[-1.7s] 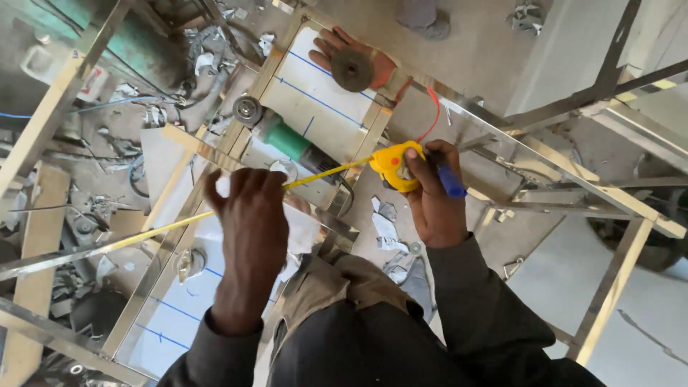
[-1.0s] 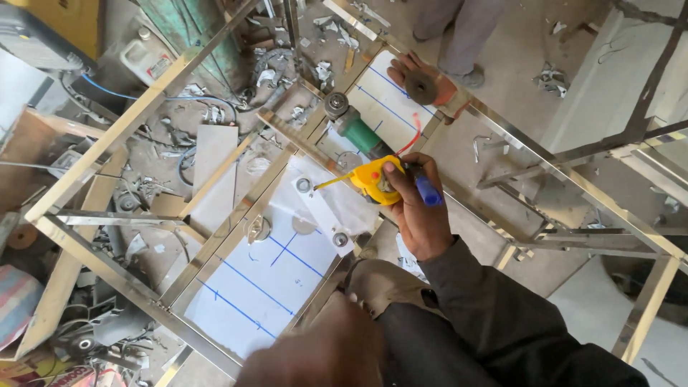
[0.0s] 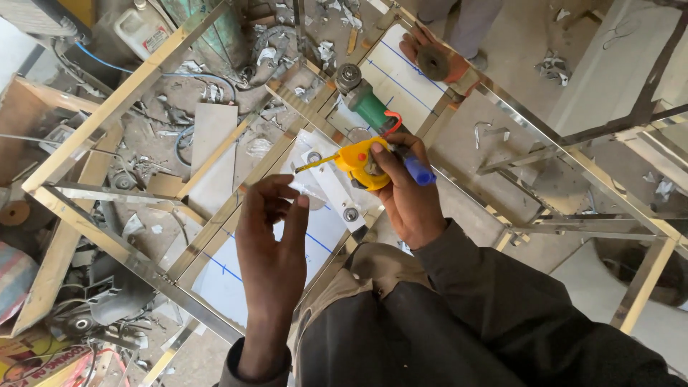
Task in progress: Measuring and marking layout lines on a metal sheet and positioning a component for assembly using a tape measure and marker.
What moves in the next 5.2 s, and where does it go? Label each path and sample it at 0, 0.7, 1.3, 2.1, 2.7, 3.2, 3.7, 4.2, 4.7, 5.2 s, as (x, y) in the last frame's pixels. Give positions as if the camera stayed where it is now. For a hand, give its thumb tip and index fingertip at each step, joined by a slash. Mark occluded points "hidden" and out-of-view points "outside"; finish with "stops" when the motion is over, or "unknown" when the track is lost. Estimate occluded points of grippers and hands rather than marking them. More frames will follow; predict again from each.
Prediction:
yellow tape measure: (365, 163) (335, 186) (322, 256) (316, 247) (316, 252) (313, 252) (309, 254) (306, 259) (304, 272) (301, 266)
marker with blue cap: (415, 167) (384, 206) (369, 173) (329, 196) (333, 210) (325, 208) (327, 213) (323, 217) (324, 218) (327, 221)
left hand: (308, 200)/(304, 182) (325, 185)/(313, 167) (322, 202)/(334, 209) (322, 201)/(324, 179) (318, 201)/(331, 204) (313, 199)/(326, 204) (313, 204)/(324, 210) (314, 209)/(319, 214) (309, 212)/(330, 201) (317, 218)/(321, 219)
right hand: (378, 143)/(391, 134) (347, 186)/(364, 169) (364, 188)/(371, 129) (341, 221)/(340, 216) (336, 220)/(331, 233) (332, 218)/(326, 221) (328, 223)/(323, 231) (328, 225)/(323, 229) (327, 226)/(326, 229) (327, 232)/(321, 236)

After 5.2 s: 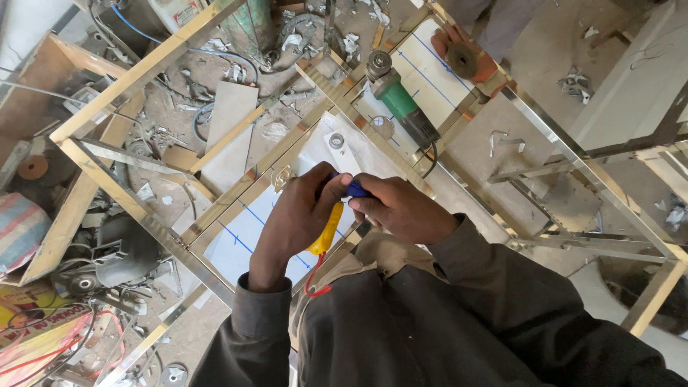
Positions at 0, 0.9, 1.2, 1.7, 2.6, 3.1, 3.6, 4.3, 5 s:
yellow tape measure: (326, 229) (344, 229) (293, 225) (325, 227) (337, 230) (353, 224) (356, 233) (380, 224) (386, 210)
marker with blue cap: (355, 189) (361, 182) (425, 143) (383, 164) (370, 178) (392, 184) (398, 202) (419, 192) (448, 174)
left hand: (348, 182)/(348, 188) (353, 170)/(356, 192) (287, 156)/(309, 192) (301, 163)/(337, 196) (331, 158)/(354, 192) (365, 151)/(380, 187) (383, 168)/(390, 203) (375, 161)/(399, 187) (367, 153)/(394, 169)
right hand: (354, 199)/(346, 204) (361, 194)/(356, 181) (403, 153)/(398, 140) (399, 171)/(383, 151) (385, 180)/(362, 166) (408, 178)/(384, 177) (412, 200)/(385, 193) (424, 196)/(411, 191) (452, 172)/(438, 171)

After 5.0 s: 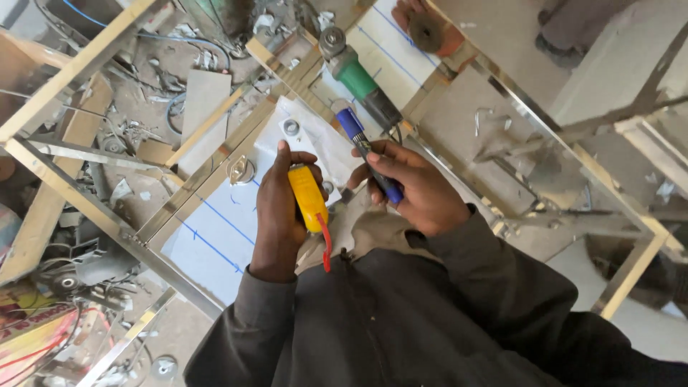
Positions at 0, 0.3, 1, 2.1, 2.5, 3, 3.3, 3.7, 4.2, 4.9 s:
yellow tape measure: (307, 198) (331, 172) (355, 202) (315, 240) (317, 308) (318, 316) (320, 316) (326, 316) (343, 299) (360, 312)
marker with blue cap: (369, 156) (404, 124) (367, 164) (315, 210) (312, 273) (318, 282) (321, 281) (330, 281) (350, 265) (369, 280)
white rectangular component with two grey pipe fittings: (301, 145) (301, 145) (301, 145) (301, 145) (301, 145) (301, 145) (301, 145) (301, 145) (311, 147) (282, 229)
left hand: (281, 137)/(314, 153) (300, 138)/(332, 144) (315, 195)/(325, 186) (307, 214)/(304, 207) (246, 227)/(245, 233) (221, 247)/(234, 242) (229, 242)/(232, 240) (282, 191)/(275, 184) (323, 148)/(295, 141) (292, 227)/(261, 220)
right hand: (371, 154)/(360, 153) (400, 138)/(396, 131) (361, 194)/(344, 185) (306, 218)/(300, 222) (302, 285)/(304, 286) (305, 297)/(301, 298) (309, 295)/(303, 295) (316, 293)/(311, 290) (337, 274)/(332, 275) (351, 288)/(346, 289)

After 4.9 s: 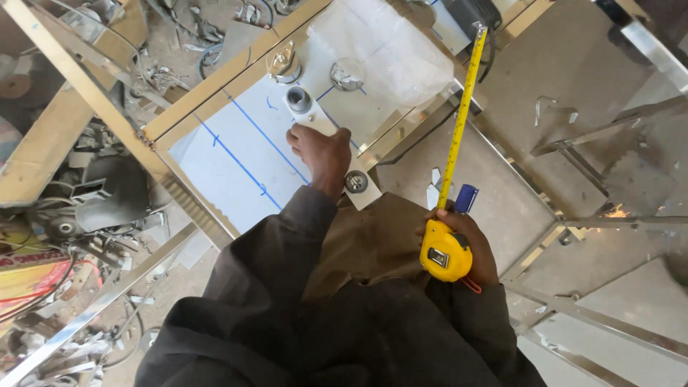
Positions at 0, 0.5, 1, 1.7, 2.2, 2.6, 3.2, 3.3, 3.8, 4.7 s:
yellow tape measure: (445, 252) (407, 262) (400, 266) (389, 245) (386, 224) (432, 196) (436, 192) (437, 192) (440, 186) (440, 192)
marker with blue cap: (464, 202) (423, 211) (413, 214) (392, 195) (372, 181) (423, 155) (433, 153) (435, 154) (445, 149) (442, 153)
white rectangular component with two grey pipe fittings: (330, 142) (312, 137) (313, 143) (320, 144) stops
left hand: (347, 135)/(305, 124) (326, 136)/(274, 129) (295, 101)/(273, 85) (252, 111)/(253, 113) (248, 102)/(246, 98) (248, 98)/(247, 98) (245, 107)/(246, 114) (249, 108)/(247, 112) (259, 110)/(249, 106) (261, 109)/(250, 109)
right hand: (435, 212)/(422, 219) (396, 226)/(388, 227) (392, 227)/(381, 230) (371, 209)/(367, 209) (358, 202)/(364, 195) (410, 170)/(421, 166) (419, 171)/(432, 163) (422, 172)/(435, 170) (430, 164)/(444, 154) (428, 168)/(443, 155)

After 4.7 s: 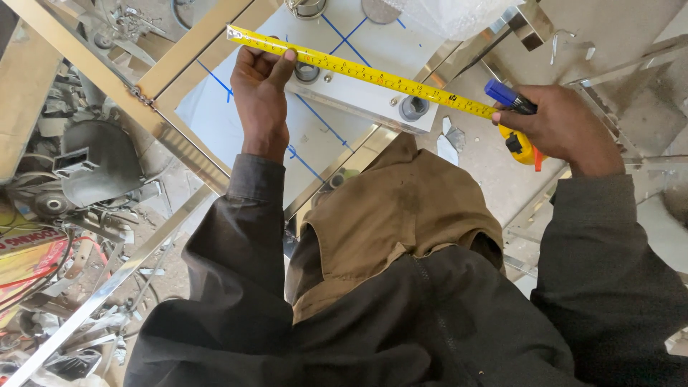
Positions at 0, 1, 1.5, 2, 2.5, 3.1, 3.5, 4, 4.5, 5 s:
yellow tape measure: (518, 145) (518, 144) (517, 144) (515, 141) (513, 142) (507, 150) (508, 152) (512, 148) (510, 148) (505, 149)
marker with blue cap: (510, 98) (508, 98) (509, 98) (509, 96) (509, 97) (506, 104) (499, 109) (495, 112) (493, 114) (490, 116)
white rectangular component with two grey pipe fittings: (360, 95) (360, 95) (360, 95) (360, 95) (360, 95) (362, 93) (355, 104) (354, 98) (351, 104) (345, 94)
left hand: (293, 52)/(280, 53) (294, 51)/(288, 60) (292, 51)/(293, 61) (290, 55)/(291, 66) (290, 55)/(295, 67) (326, 76)/(298, 49) (317, 98)/(271, 52) (312, 92)/(273, 48) (309, 99)/(274, 48) (305, 88)/(281, 54)
right hand: (494, 117)/(506, 100) (490, 120)/(498, 115) (491, 116)/(501, 106) (492, 115)/(503, 101) (492, 116)/(504, 106) (485, 120)/(498, 108) (483, 125)/(486, 120) (477, 129)/(474, 125) (475, 132)/(472, 140) (471, 135)/(468, 142)

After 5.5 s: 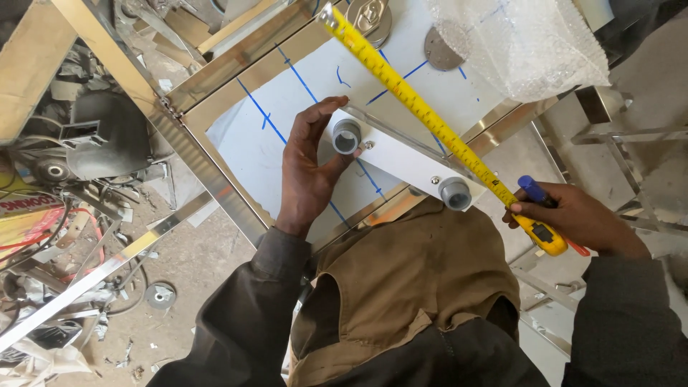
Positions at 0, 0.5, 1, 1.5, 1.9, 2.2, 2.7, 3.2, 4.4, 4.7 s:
yellow tape measure: (542, 232) (544, 223) (543, 229) (513, 286) (471, 292) (457, 292) (448, 286) stops
marker with blue cap: (536, 192) (546, 183) (549, 187) (522, 241) (473, 239) (454, 236) (443, 231) stops
white rectangular component with two grey pipe fittings: (401, 159) (400, 153) (405, 145) (411, 148) (411, 150) (407, 152) (395, 155) stops
left hand: (362, 149)/(339, 107) (357, 150)/(332, 115) (361, 145)/(340, 121) (365, 156)/(340, 132) (366, 167)/(342, 140) (350, 175)/(340, 141) (320, 145)/(320, 120) (323, 142)/(326, 130) (329, 144)/(324, 125) (328, 143)/(324, 126)
right hand: (510, 207)/(505, 212) (516, 194)/(512, 197) (520, 197)/(515, 200) (487, 249)/(485, 244) (440, 251)/(444, 250) (425, 246)/(430, 244) (416, 243)/(421, 238) (424, 239)/(429, 232) stops

